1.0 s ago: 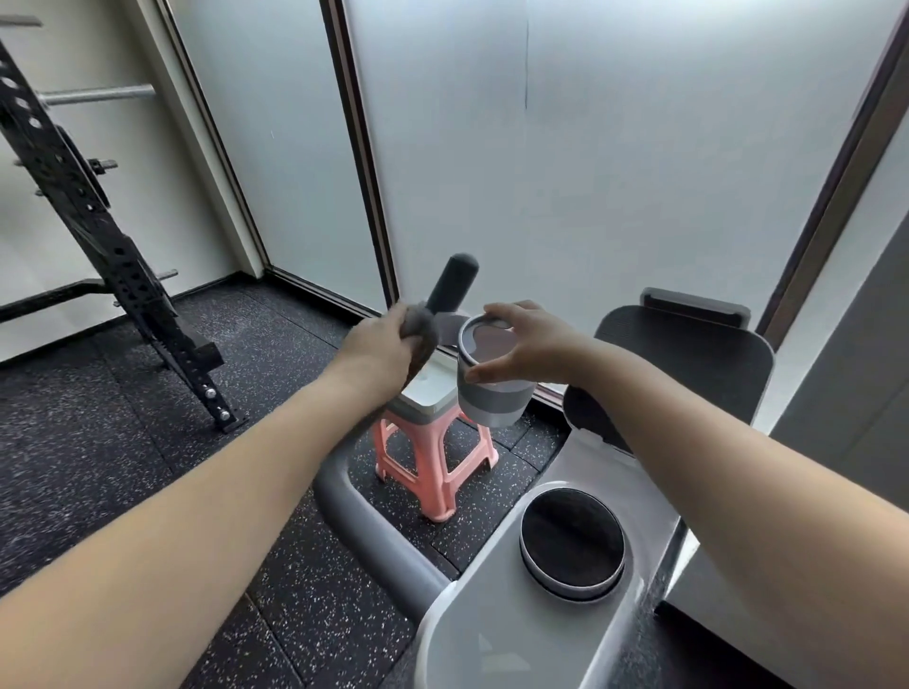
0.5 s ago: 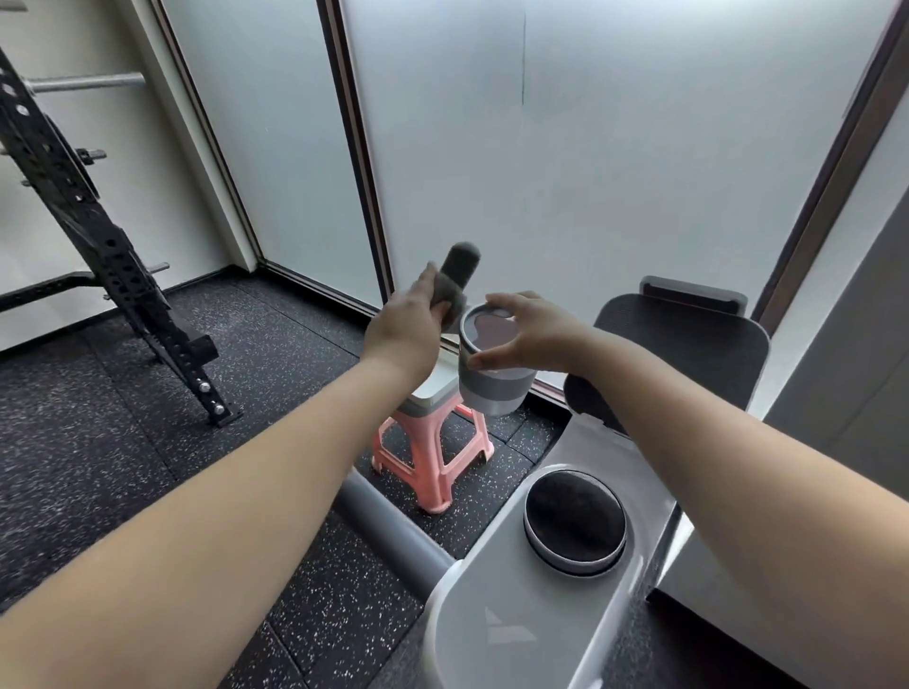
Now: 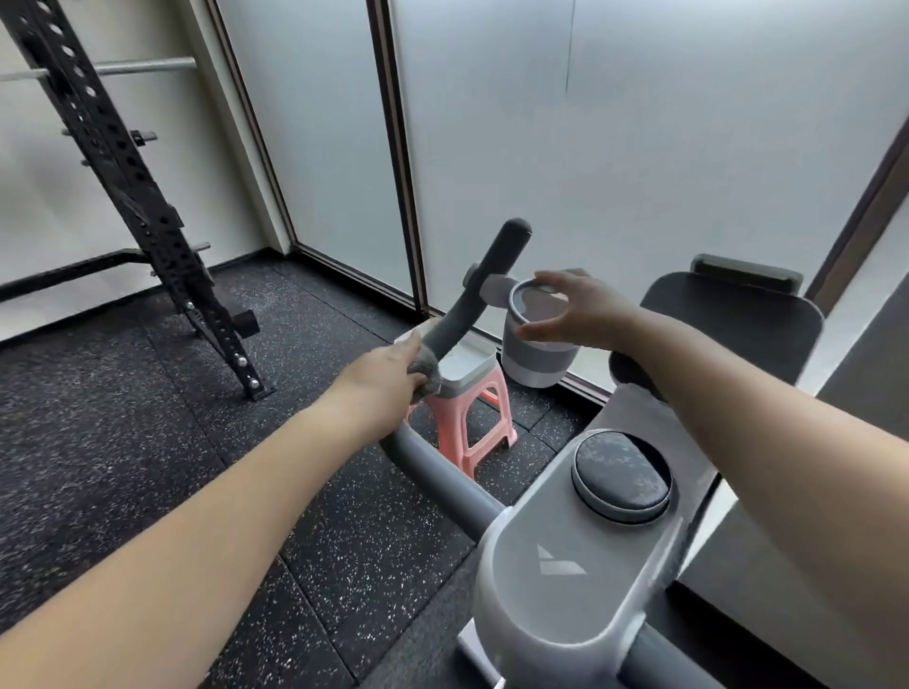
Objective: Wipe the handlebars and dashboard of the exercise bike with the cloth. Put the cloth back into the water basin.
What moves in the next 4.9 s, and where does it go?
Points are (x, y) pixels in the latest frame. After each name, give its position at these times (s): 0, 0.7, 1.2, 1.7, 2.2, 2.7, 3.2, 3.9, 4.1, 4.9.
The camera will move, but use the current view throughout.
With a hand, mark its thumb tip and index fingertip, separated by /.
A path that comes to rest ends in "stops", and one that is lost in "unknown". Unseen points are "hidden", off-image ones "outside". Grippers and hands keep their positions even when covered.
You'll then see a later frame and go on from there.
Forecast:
gray cloth: (425, 369) (486, 476) (645, 467) (537, 446) (499, 523) outside hidden hidden hidden hidden
left hand: (418, 368)/(418, 324) (473, 471)/(501, 451) (647, 440)/(672, 419) (531, 437)/(550, 420) (492, 490)/(515, 477) outside unknown
right hand: (516, 330)/(534, 274) (582, 395)/(588, 346) (592, 535)/(658, 391) (594, 517)/(663, 401) (612, 569)/(682, 448) outside unknown

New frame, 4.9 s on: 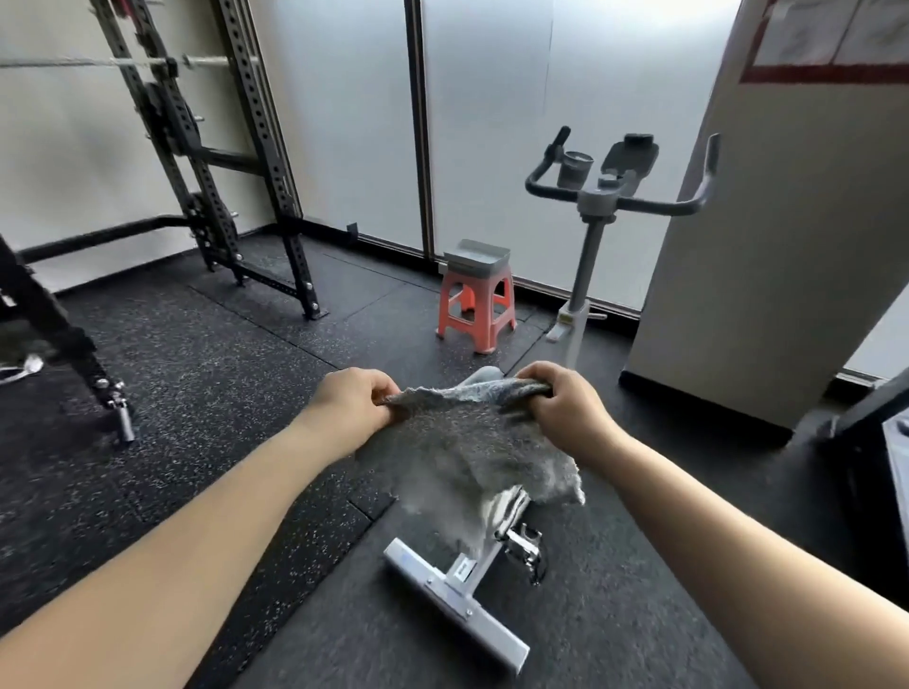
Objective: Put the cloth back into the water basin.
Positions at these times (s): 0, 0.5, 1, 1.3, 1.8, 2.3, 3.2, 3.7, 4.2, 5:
gray cloth: (469, 452) (306, 427) (267, 377) (234, 351) (256, 287) (306, 235) (370, 193) (409, 171) (441, 171) (482, 188)
left hand: (400, 409)/(402, 403) (244, 379)/(240, 386) (203, 362)/(205, 345) (184, 323)/(179, 321) (213, 269)/(212, 266) (279, 208)/(275, 210) (358, 162)/(367, 178) (408, 164)/(411, 164) (435, 170)/(445, 159) (476, 184)/(478, 187)
right hand: (534, 399)/(512, 392) (382, 385)/(373, 390) (317, 333)/(324, 312) (286, 317)/(277, 310) (303, 284)/(305, 274) (339, 225)/(340, 230) (372, 183)/(382, 183) (415, 168)/(419, 164) (446, 173)/(450, 168) (489, 193)/(488, 193)

